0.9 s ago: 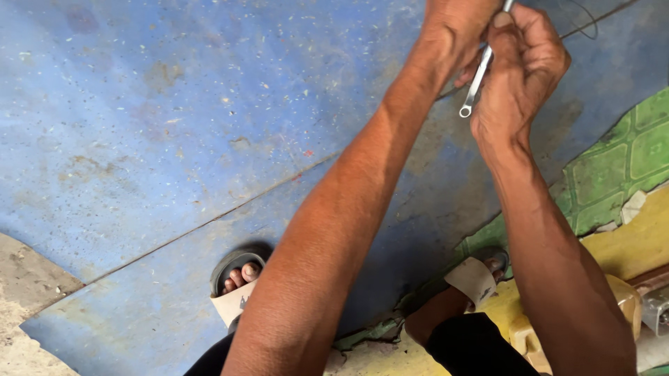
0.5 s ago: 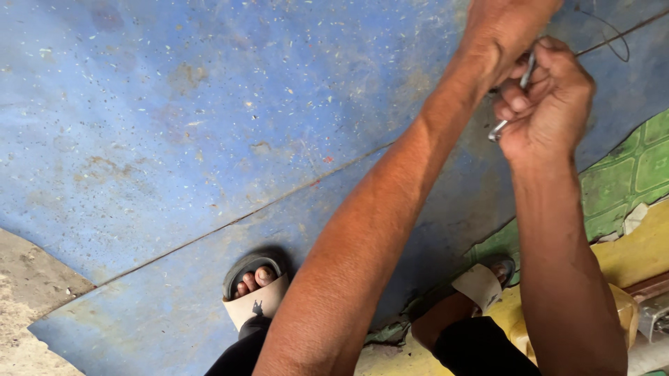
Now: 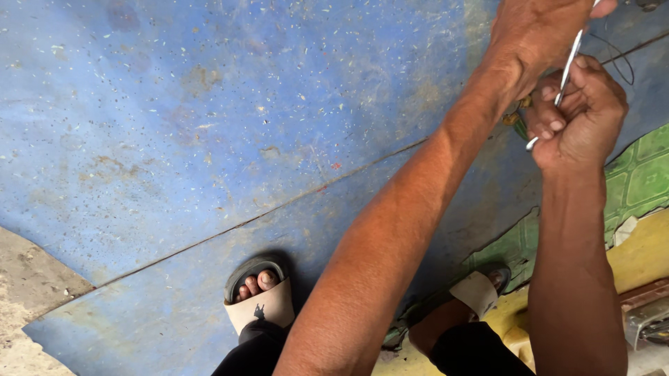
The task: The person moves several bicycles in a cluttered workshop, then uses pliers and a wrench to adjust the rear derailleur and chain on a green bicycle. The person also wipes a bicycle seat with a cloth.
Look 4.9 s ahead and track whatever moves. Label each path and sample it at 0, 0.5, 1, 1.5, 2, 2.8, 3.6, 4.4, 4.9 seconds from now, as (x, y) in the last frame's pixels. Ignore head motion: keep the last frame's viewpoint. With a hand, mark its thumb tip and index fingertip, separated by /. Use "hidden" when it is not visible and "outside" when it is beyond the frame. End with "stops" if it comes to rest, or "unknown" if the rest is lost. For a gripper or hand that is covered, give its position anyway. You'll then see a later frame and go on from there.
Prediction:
silver ring wrench: (566, 75) (567, 82) (575, 72) (575, 58) (580, 69) (581, 73) (533, 82) (576, 64) (546, 81)
left hand: outside/(598, 10) outside/(601, 20) outside/(599, 16) outside/(580, 27) outside/(589, 6) outside/(584, 23) outside/(559, 6) (585, 14)/(579, 26) outside/(575, 22)
right hand: (579, 72)/(567, 77) (580, 78)/(559, 79) (589, 68)/(578, 76) (581, 54)/(574, 62) (592, 59)/(569, 70) (590, 55)/(563, 65) (552, 57)/(527, 65) (578, 52)/(561, 55) (560, 58)/(538, 72)

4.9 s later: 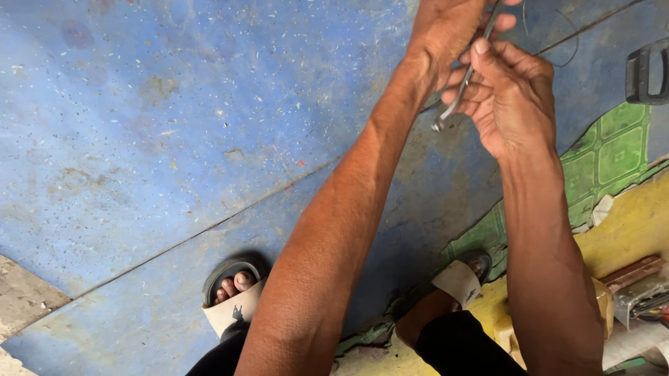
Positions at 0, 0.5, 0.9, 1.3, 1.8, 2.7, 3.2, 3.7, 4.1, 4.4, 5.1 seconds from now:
silver ring wrench: (471, 65) (493, 62) (505, 33) (495, 69) (466, 83) (430, 121) stops
thin derailleur cable: (571, 31) (571, 31) (571, 31) (571, 31) (571, 31) (544, 19) (530, 13) (513, 11) (512, 5) (504, 2) (495, 5)
left hand: outside/(502, 10) outside/(506, 7) outside/(504, 3) outside outside outside outside (437, 6)/outside outside outside (424, 25)/outside
right hand: (479, 43)/(463, 57) (492, 56)/(478, 65) (506, 40)/(489, 46) (498, 57)/(484, 63) (461, 86)/(451, 94) (518, 46)/(525, 28) (529, 36)/(525, 31) (516, 32)/(513, 29) (515, 32)/(510, 23) (497, 37)/(494, 34) (488, 38)/(485, 33)

